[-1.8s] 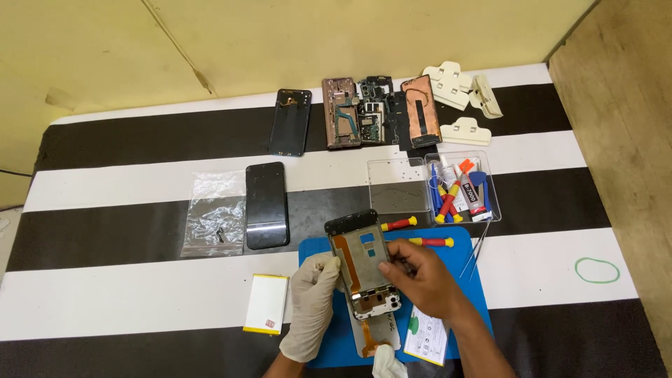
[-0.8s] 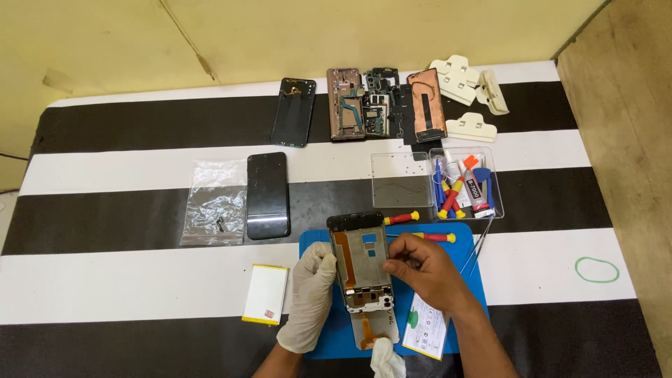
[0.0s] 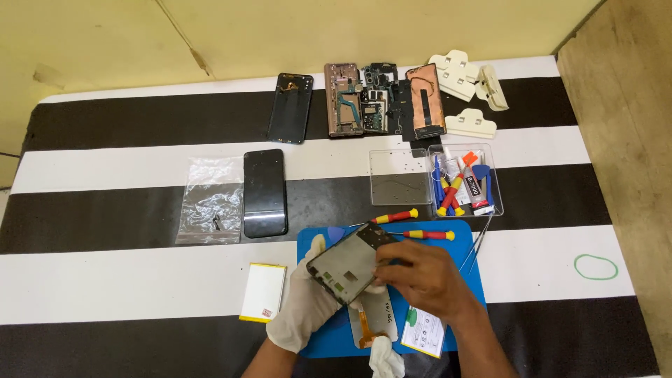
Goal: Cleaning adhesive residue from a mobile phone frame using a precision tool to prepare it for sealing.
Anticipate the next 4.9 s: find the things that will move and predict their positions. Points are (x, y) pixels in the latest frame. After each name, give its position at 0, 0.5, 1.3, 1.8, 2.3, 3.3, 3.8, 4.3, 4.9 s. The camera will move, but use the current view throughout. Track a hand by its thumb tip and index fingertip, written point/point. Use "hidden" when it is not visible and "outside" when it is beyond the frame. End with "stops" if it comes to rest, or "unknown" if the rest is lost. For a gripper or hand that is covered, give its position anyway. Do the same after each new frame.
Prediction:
grey and black phone frame: (352, 262) (360, 263) (343, 271) (345, 269) (345, 268) (346, 283) (348, 284) (348, 289) (350, 289)
thin black-handled precision scraper tool: hidden hidden (420, 232) (416, 244) (388, 254) (373, 255) (370, 252) stops
left hand: (318, 238)/(371, 243) (346, 272)/(360, 235) (347, 256)/(346, 240) (352, 261)/(359, 245) (358, 256)/(355, 239) (308, 247)/(337, 219) (312, 253)/(340, 221) (312, 255)/(340, 226) (322, 258)/(346, 227)
right hand: (376, 275)/(378, 277) (402, 256)/(405, 229) (415, 233)/(407, 218) (412, 244)/(403, 237) (375, 255)/(371, 240) (361, 252)/(364, 239) (361, 252)/(363, 240) (356, 256)/(358, 241) (358, 250)/(356, 241)

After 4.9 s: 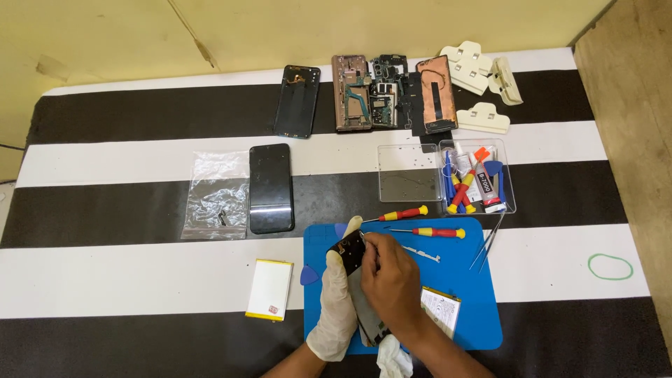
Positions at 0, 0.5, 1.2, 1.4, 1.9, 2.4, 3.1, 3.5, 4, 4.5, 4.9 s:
thin black-handled precision scraper tool: (375, 252) (384, 251) (384, 248) (380, 256) (367, 260) (366, 258) (372, 264) (375, 263) (373, 266) (378, 269) (385, 269)
left hand: (331, 256)/(356, 224) (337, 254)/(358, 229) (328, 250)/(356, 222) (313, 249)/(340, 215) (311, 255)/(326, 222) (311, 253)/(328, 221) (313, 250)/(329, 220) (321, 249)/(336, 220) (320, 250)/(328, 222) (320, 246)/(333, 221) (329, 241)/(346, 219)
right hand: (367, 248)/(365, 239) (373, 243)/(371, 238) (373, 242)/(369, 235) (367, 253)/(366, 241) (359, 259)/(358, 252) (357, 258)/(356, 250) (366, 262)/(358, 261) (365, 257)/(360, 258) (363, 262)/(359, 258) (369, 265)/(363, 261) (375, 265)/(369, 263)

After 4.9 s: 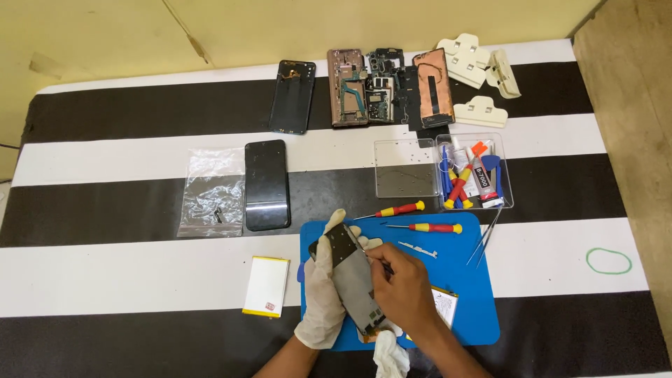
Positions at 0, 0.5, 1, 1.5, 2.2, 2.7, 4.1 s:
left hand: (324, 238)/(341, 215) (345, 243)/(347, 218) (349, 244)/(353, 219) (351, 245)/(356, 219) (348, 242)/(352, 216) (346, 241)/(348, 215) (351, 245)/(353, 219)

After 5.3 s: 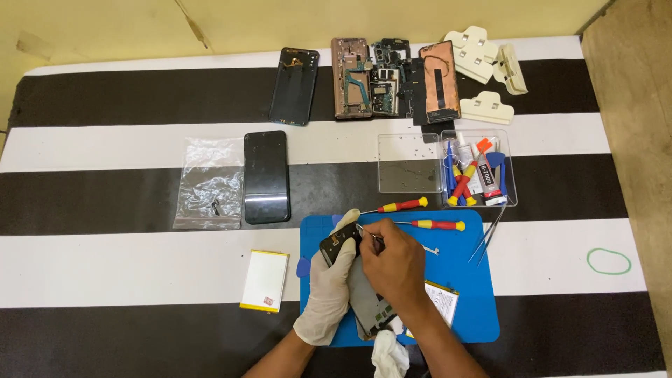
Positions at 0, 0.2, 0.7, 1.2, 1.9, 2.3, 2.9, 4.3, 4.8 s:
grey and black phone frame: (360, 279) (361, 280) (363, 284) (359, 288) (375, 290) (350, 258) (323, 264) (364, 280) (368, 285)
thin black-handled precision scraper tool: (374, 238) (375, 239) (384, 236) (427, 230) (435, 243) (444, 238) (444, 241) (394, 233) (376, 250)
left hand: (351, 240)/(353, 217) (353, 241)/(356, 217) (357, 244)/(365, 236) (352, 247)/(362, 219) (363, 242)/(369, 210) (336, 215)/(344, 189) (304, 218)/(327, 196) (339, 219)/(369, 226) (339, 238)/(364, 230)
right hand: (363, 236)/(366, 235) (364, 235)/(368, 234) (376, 233)/(378, 236) (421, 231)/(418, 225) (422, 238)/(421, 233) (432, 232)/(431, 226) (430, 235)/(428, 228) (378, 230)/(378, 227) (366, 247)/(372, 237)

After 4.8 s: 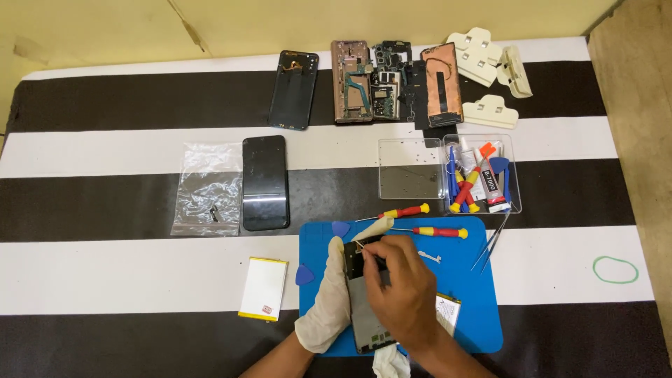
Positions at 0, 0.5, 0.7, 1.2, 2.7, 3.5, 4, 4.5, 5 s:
thin black-handled precision scraper tool: (376, 259) (372, 265) (366, 270) (364, 272) (379, 288) (379, 286) (382, 284) (381, 281) (384, 254)
left hand: (338, 246)/(363, 237) (336, 249)/(357, 235) (331, 250)/(355, 233) (332, 255)/(355, 238) (329, 276)/(377, 239) (330, 278)/(378, 241) (330, 279)/(379, 242) (327, 252)/(374, 230) (341, 235)/(372, 240)
right hand: (365, 257)/(371, 247) (359, 260)/(363, 250) (352, 264)/(356, 253) (351, 265)/(353, 258) (368, 288)/(372, 279) (368, 286)/(372, 279) (371, 282)/(374, 277) (372, 282)/(375, 277) (376, 251)/(376, 244)

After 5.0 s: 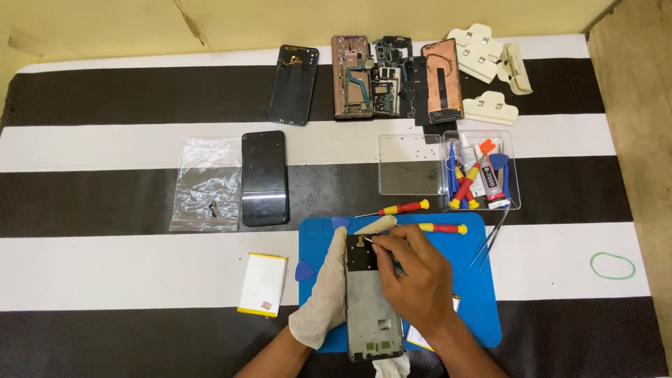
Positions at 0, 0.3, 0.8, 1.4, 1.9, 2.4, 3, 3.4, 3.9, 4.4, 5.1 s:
grey and black phone frame: (373, 297) (375, 300) (375, 302) (374, 307) (372, 306) (368, 304) (365, 293) (359, 283) (355, 278) stops
thin black-handled precision scraper tool: (384, 250) (383, 252) (379, 253) (377, 253) (374, 256) hidden hidden hidden hidden hidden (343, 327)
left hand: (341, 231)/(372, 236) (346, 232)/(378, 238) (349, 237)/(371, 235) (353, 240)/(369, 244) (348, 240)/(355, 239) (353, 239)/(360, 234) (341, 232)/(363, 248) (329, 221)/(385, 246) (328, 215)/(372, 204) (323, 215)/(370, 204) (328, 215)/(375, 206)
right hand: (377, 247)/(377, 239) (371, 249)/(373, 239) (369, 247)/(370, 240) (373, 247)/(369, 244) (372, 249)/(367, 247) (365, 262)/(361, 262) (353, 286)/(350, 282) (352, 303)/(343, 303) (349, 321)/(342, 323) (348, 335)/(343, 333) (348, 328)/(342, 327)

